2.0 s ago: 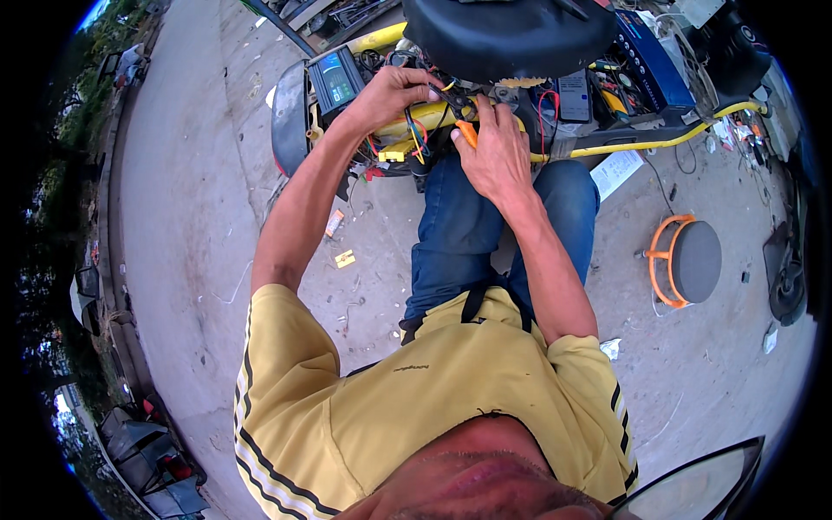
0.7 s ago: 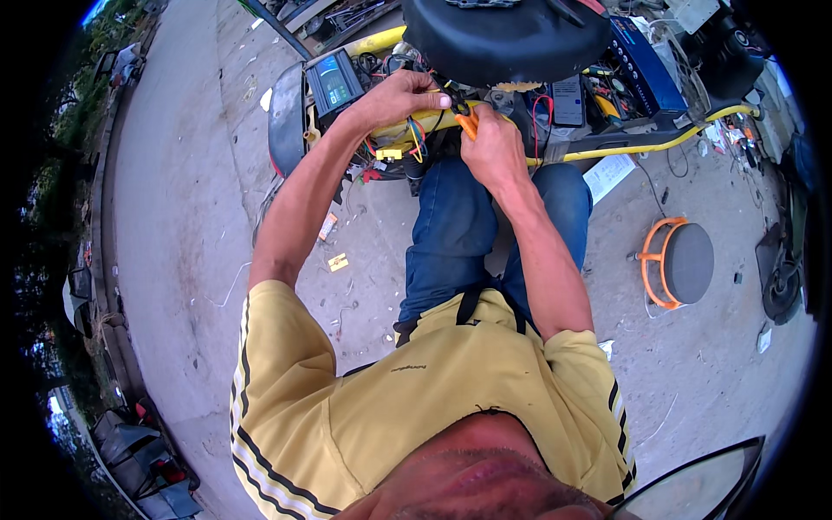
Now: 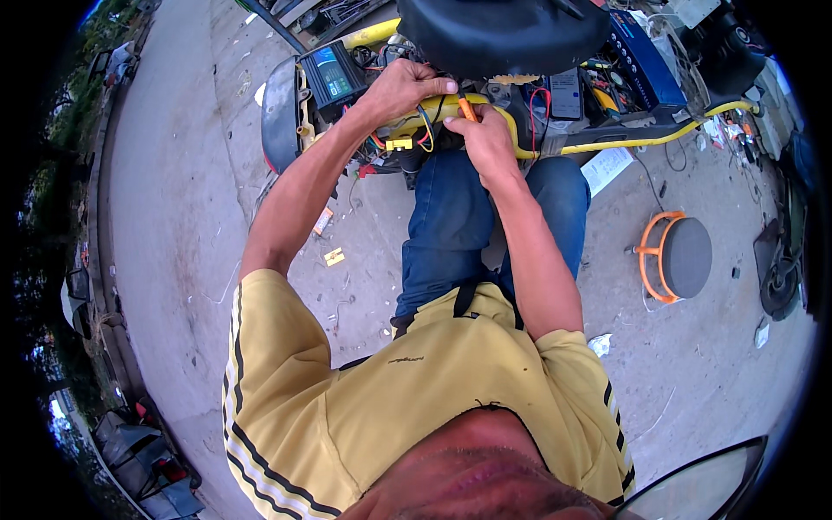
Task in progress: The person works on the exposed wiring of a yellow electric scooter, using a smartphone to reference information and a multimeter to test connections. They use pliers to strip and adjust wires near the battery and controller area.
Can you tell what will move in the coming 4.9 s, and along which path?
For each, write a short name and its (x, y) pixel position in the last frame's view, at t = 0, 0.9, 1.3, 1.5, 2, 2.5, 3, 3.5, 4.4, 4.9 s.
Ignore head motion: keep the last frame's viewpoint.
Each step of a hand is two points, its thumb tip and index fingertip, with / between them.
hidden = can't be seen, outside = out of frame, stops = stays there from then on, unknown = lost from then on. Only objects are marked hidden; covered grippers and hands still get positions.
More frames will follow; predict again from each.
orange-handled pliers: (465, 105) (491, 149) (456, 155) (448, 170) (438, 176) (449, 169) (470, 158) (491, 144) (471, 167) (462, 168)
red scooter wire: hidden (362, 97) (391, 109) (402, 128) (403, 135) (411, 142) (425, 131) (414, 109) (431, 126) (432, 133)
left hand: (455, 89)/(428, 101) (358, 94)/(364, 71) (387, 116)/(389, 104) (396, 138)/(392, 128) (395, 149)/(367, 151) (410, 149)/(402, 146) (457, 144)/(417, 154) (418, 122)/(417, 139) (426, 142)/(434, 135) (427, 145)/(431, 140)
right hand: (459, 115)/(472, 114) (482, 164)/(498, 135) (455, 173)/(472, 128) (447, 184)/(460, 138) (438, 191)/(449, 144) (461, 181)/(466, 158) (460, 167)/(471, 147) (483, 159)/(506, 119) (470, 181)/(481, 136) (461, 183)/(471, 139)

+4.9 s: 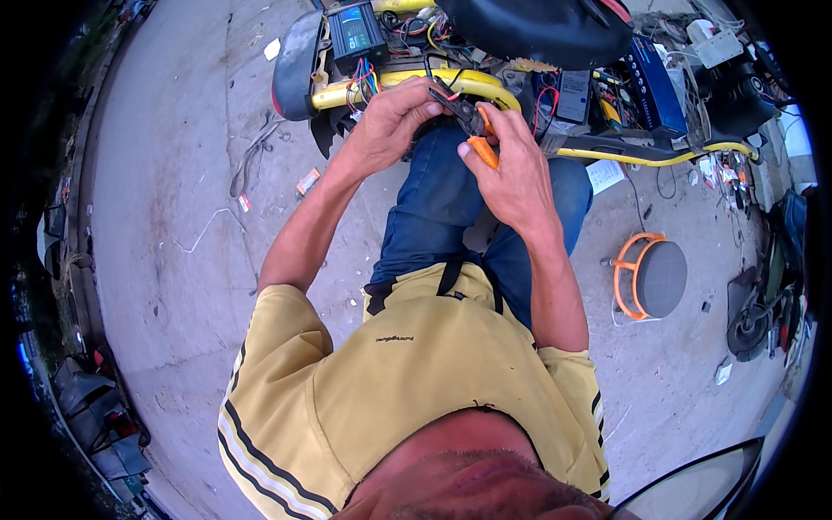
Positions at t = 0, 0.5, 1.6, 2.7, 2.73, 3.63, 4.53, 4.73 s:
orange-handled pliers: (476, 129) (478, 127) (538, 185) (617, 97) (614, 94) (613, 105) stops
red scooter wire: (450, 96) (442, 101) (419, 77) (404, 80) (405, 79) hidden (396, 82) (400, 80)
left hand: (443, 106)/(447, 103) (460, 124)/(444, 111) (419, 73)/(422, 65) (378, 67)/(385, 62) (377, 67)/(383, 62) (352, 28)/(369, 20) (375, 73)/(380, 63) (378, 73)/(383, 65)
right hand: (467, 148)/(484, 111) (481, 142)/(491, 126) (533, 199)/(556, 175) (614, 95)/(640, 98) (610, 92)/(637, 93) (588, 190)/(606, 194) (551, 160)/(561, 144) (506, 126)/(510, 110)

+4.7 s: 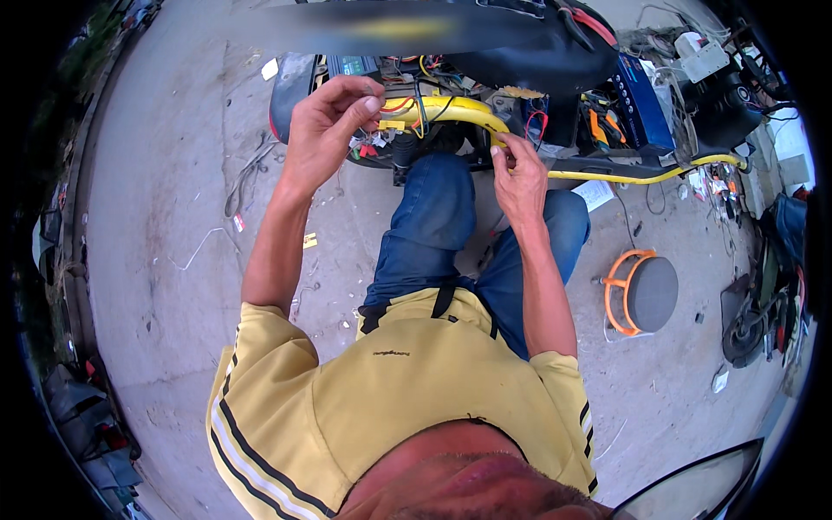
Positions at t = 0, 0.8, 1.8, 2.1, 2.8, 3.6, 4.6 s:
red scooter wire: (395, 108) (389, 113) (403, 91) (413, 94) (424, 112) (436, 111) (435, 111)
left hand: (375, 101)/(379, 92) (366, 107)/(371, 99) (394, 71)/(394, 68) (402, 73)/(400, 69) (413, 77)/(411, 73) (422, 73)/(419, 71) (423, 70)/(420, 69)
right hand: (497, 152)/(501, 136) (427, 75)/(428, 61) (434, 81)/(427, 77) (434, 90)/(429, 82) (564, 154)/(571, 121) (570, 156)/(577, 133) (575, 148)/(573, 145)

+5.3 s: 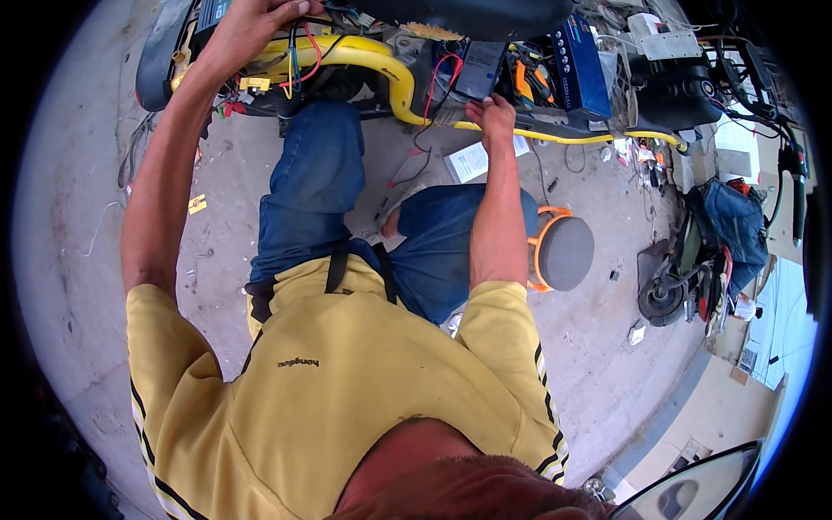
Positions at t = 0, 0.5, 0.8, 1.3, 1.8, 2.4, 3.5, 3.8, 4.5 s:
red scooter wire: (316, 49) (318, 47) (316, 45) (314, 51) (288, 43) (269, 28) (304, 44) stops
thin black heat-shrink tube: (471, 99) (454, 90) (319, 36) (305, 16) (300, 4) (288, 6) (371, 50) (500, 85) (534, 98)
left hand: (307, 1)/outside (305, 2)/outside (299, 7)/outside (297, 8)/outside outside outside (239, 11)/outside (422, 134)/(431, 129) (458, 81)/(444, 58)
right hand: (486, 98)/(489, 93) (468, 91)/(465, 85) (331, 45)/(335, 22) (309, 17)/(308, 10) (311, 8)/(314, 2) (297, 11)/(301, 8) (390, 56)/(389, 46) (516, 83)/(506, 83) (552, 100)/(542, 98)

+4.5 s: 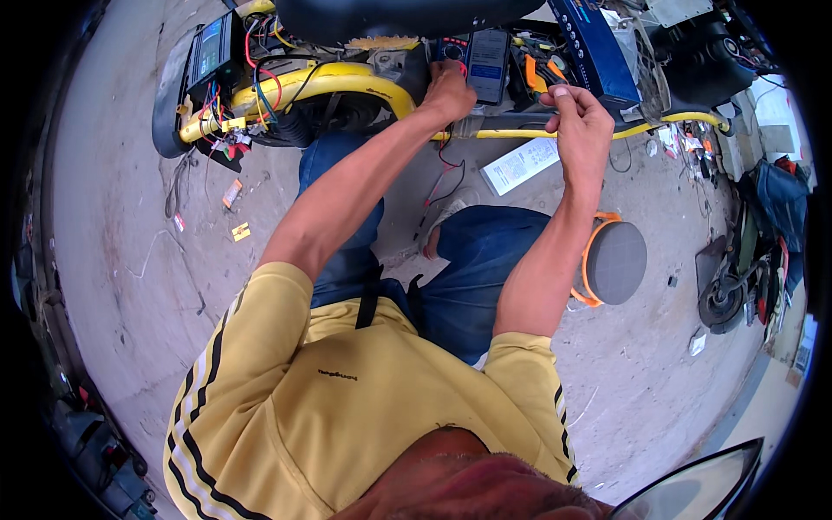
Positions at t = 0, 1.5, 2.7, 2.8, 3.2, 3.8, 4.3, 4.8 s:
red and black multimeter test leads: (445, 162) (453, 179) (432, 197) (423, 198) (450, 245) (371, 214) (417, 254) (413, 251)
left hand: (469, 87)/(451, 66) (449, 176)/(428, 148) (438, 178)/(447, 162) (430, 168)/(440, 152) (432, 263)/(431, 268) (372, 220)/(392, 215) (381, 268)/(394, 243) (380, 266)/(387, 250)
right hand: (560, 89)/(551, 89) (548, 87)/(545, 85) (470, 171)/(472, 167) (447, 199)/(426, 206) (507, 194)/(480, 188) (371, 283)/(364, 270) (408, 260)/(396, 258) (409, 259)/(410, 243)

